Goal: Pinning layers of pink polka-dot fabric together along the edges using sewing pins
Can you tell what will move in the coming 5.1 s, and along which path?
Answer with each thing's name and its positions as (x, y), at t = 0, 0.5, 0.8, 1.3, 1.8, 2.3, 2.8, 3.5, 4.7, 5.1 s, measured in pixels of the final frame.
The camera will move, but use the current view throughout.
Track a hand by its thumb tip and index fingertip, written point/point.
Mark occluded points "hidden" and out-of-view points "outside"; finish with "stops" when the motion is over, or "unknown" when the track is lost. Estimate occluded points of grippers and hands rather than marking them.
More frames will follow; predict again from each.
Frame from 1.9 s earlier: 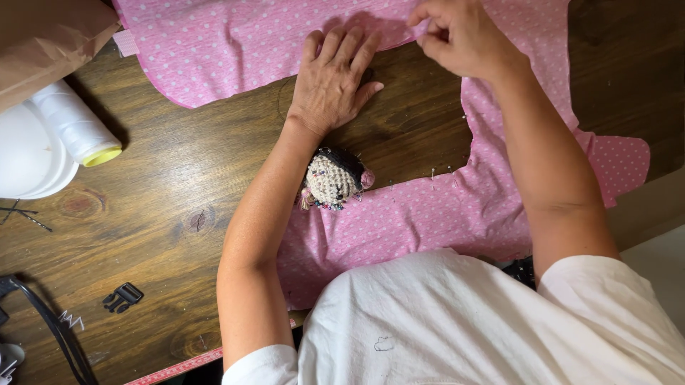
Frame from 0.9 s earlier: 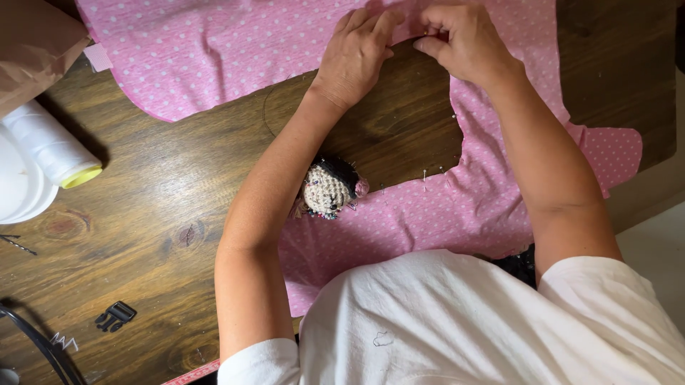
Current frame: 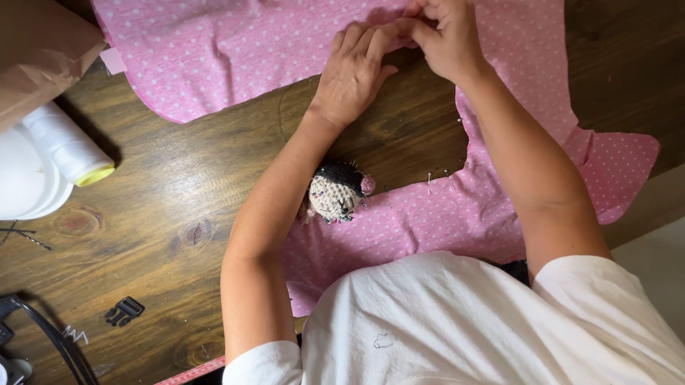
pink polka-dot fabric: (508, 48) (511, 45) (510, 47) (511, 51) (514, 49) (511, 44) (511, 135) (511, 135) (484, 47) (485, 54)
sewing pin: hidden hidden hidden hidden hidden hidden hidden hidden (307, 60) (303, 47)
left hand: (393, 71)/(390, 33) (393, 64)/(394, 55) (394, 61)/(396, 50) (399, 67)/(393, 41) (398, 69)/(391, 42) (368, 71)/(365, 48) unknown
right hand: (395, 21)/(402, 27) (387, 18)/(400, 19) (384, 15)/(397, 21) (384, 13)/(388, 14) (383, 22)/(387, 27) (389, 29)/(385, 24) (370, 211)/(369, 188) (334, 229)/(327, 219) (305, 39)/(308, 41) (303, 39)/(306, 44)

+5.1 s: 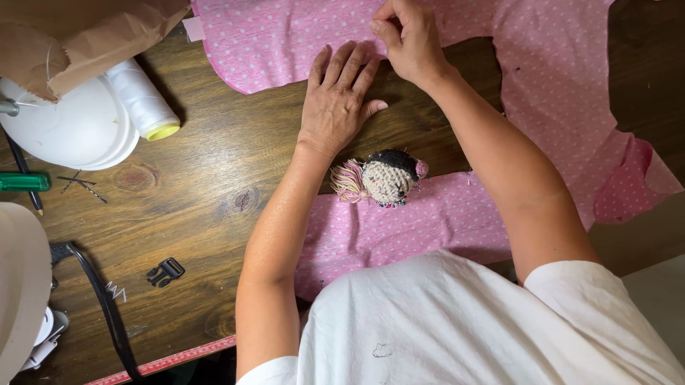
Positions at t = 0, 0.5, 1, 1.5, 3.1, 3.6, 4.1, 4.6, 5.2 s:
pink polka-dot fabric: (541, 48) (535, 46) (533, 45) (532, 45) (540, 147) (540, 147) (540, 147) (511, 91) (508, 88)
sewing pin: (374, 27) (371, 24) (373, 29) (371, 36) hidden hidden hidden (361, 59) (361, 59)
left hand: (391, 103)/(376, 56) (391, 101)/(376, 53) (392, 104)/(376, 51) (391, 103)/(376, 51) (372, 105)/(355, 75) (321, 116)/(297, 89) (247, 112)/(218, 81) (231, 73)/(213, 82) (212, 69)/(210, 69)
right hand: (374, 20)/(378, 24) (369, 18)/(372, 20) (373, 13)/(376, 22) (371, 16)/(377, 22) (386, 111)/(391, 106) (388, 208)/(386, 176) (389, 208)/(386, 176) (379, 180)/(379, 189) (390, 76)/(398, 72)

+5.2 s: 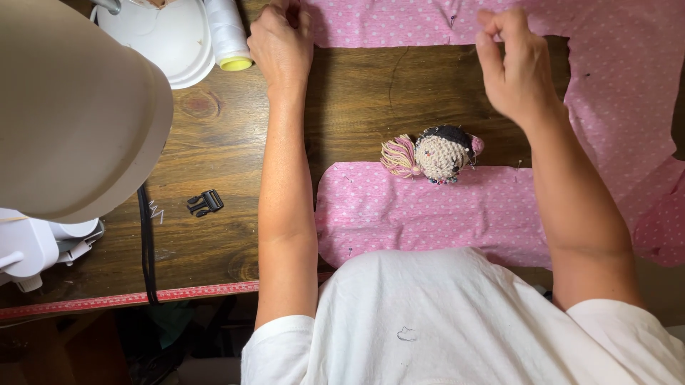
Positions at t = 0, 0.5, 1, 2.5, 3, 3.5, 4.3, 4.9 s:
pink polka-dot fabric: (612, 53) (615, 48) (612, 39) (610, 29) (605, 25) (605, 24) (610, 30) (613, 24)
sewing pin: hidden hidden hidden outside (403, 1) (402, 8) (402, 4) (415, 16)
left hand: (301, 10)/(298, 11) (296, 4)/(290, 21) (377, 55)/(378, 34) (412, 74)/(398, 31) (412, 73)/(398, 32) (413, 73)/(398, 34) (411, 69)/(397, 33) (408, 67)/(390, 28)
right hand: (481, 37)/(490, 35) (478, 30)/(487, 28) (415, 7)/(409, 21) outside/(404, 1) unknown

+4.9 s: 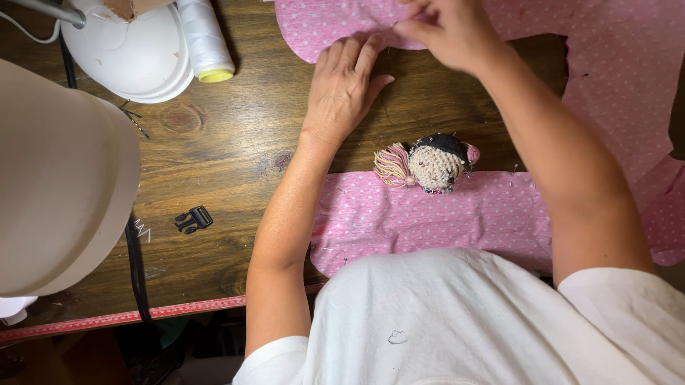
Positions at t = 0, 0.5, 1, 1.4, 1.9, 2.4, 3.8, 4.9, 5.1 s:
pink polka-dot fabric: (610, 45) (671, 91) (643, 142) (643, 142) (629, 67) (606, 48) (610, 39) (610, 43) (611, 49)
left hand: (396, 80)/(376, 40) (433, 105)/(406, 23) (402, 105)/(391, 70) (397, 161)/(392, 119) (329, 71)/(331, 57) (318, 67)/(323, 58) (350, 77)/(342, 43) (346, 79)/(322, 53) (348, 86)/(325, 54)
right hand: (403, 25)/(410, 17) (577, 45)/(617, 9) (508, 129)/(520, 120) (455, 175)/(458, 167) (436, 115)/(436, 124) (352, 54)/(356, 54) (361, 52)/(359, 53) (354, 62)/(355, 60) (355, 72)/(352, 60)

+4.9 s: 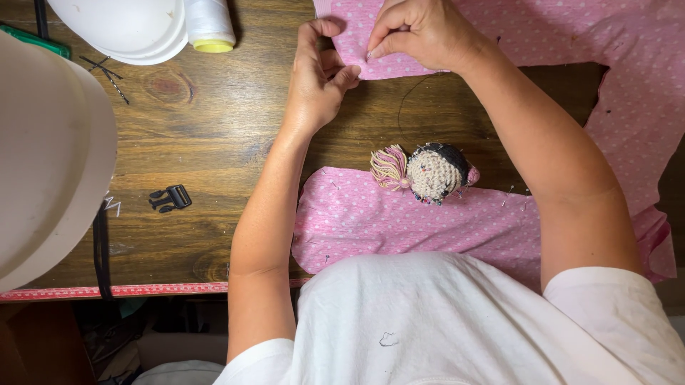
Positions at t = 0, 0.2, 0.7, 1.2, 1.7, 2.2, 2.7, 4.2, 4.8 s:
pink polka-dot fabric: (642, 80) (642, 87) (625, 149) (647, 115) (662, 87) (668, 49) (662, 29) (643, 28) (645, 32)
left hand: (357, 69)/(336, 36) (358, 77)/(340, 38) (327, 51)/(312, 57) (339, 26)/(303, 2) (350, 8)/outside outside outside outside outside
right hand: (369, 52)/(371, 50) (368, 63)/(367, 49) (449, 189)/(447, 165) (439, 193)/(445, 180) (458, 149)/(465, 143) outside outside outside outside

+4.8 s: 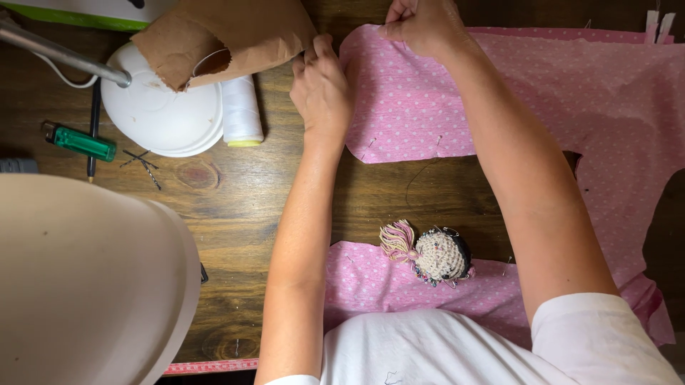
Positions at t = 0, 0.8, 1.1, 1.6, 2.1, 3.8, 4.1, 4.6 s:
pink polka-dot fabric: (610, 144) (620, 136) (623, 137) (627, 139) (630, 138) (613, 215) (607, 258) (615, 261)
brown paper bag: (225, 38) (245, 41) (239, 35) (239, 36) (239, 36) hidden hidden hidden
sewing pin: hidden hidden (376, 20) (371, 28) (371, 45) hidden hidden hidden
left hand: (357, 55)/(329, 43) (356, 39)/(340, 13) (353, 39)/(336, 9) (365, 30)/(339, 8) (365, 36)/(340, 13) (380, 121)/(366, 102) (397, 154)/(387, 138) (358, 203)/(350, 192)
right hand: (382, 30)/(388, 31) (376, 23)/(391, 26) (379, 16)/(391, 14) (371, 26)/(383, 26) (372, 47)/(375, 46) (447, 186)/(448, 175) (459, 271)/(463, 246) (443, 264)/(449, 250)

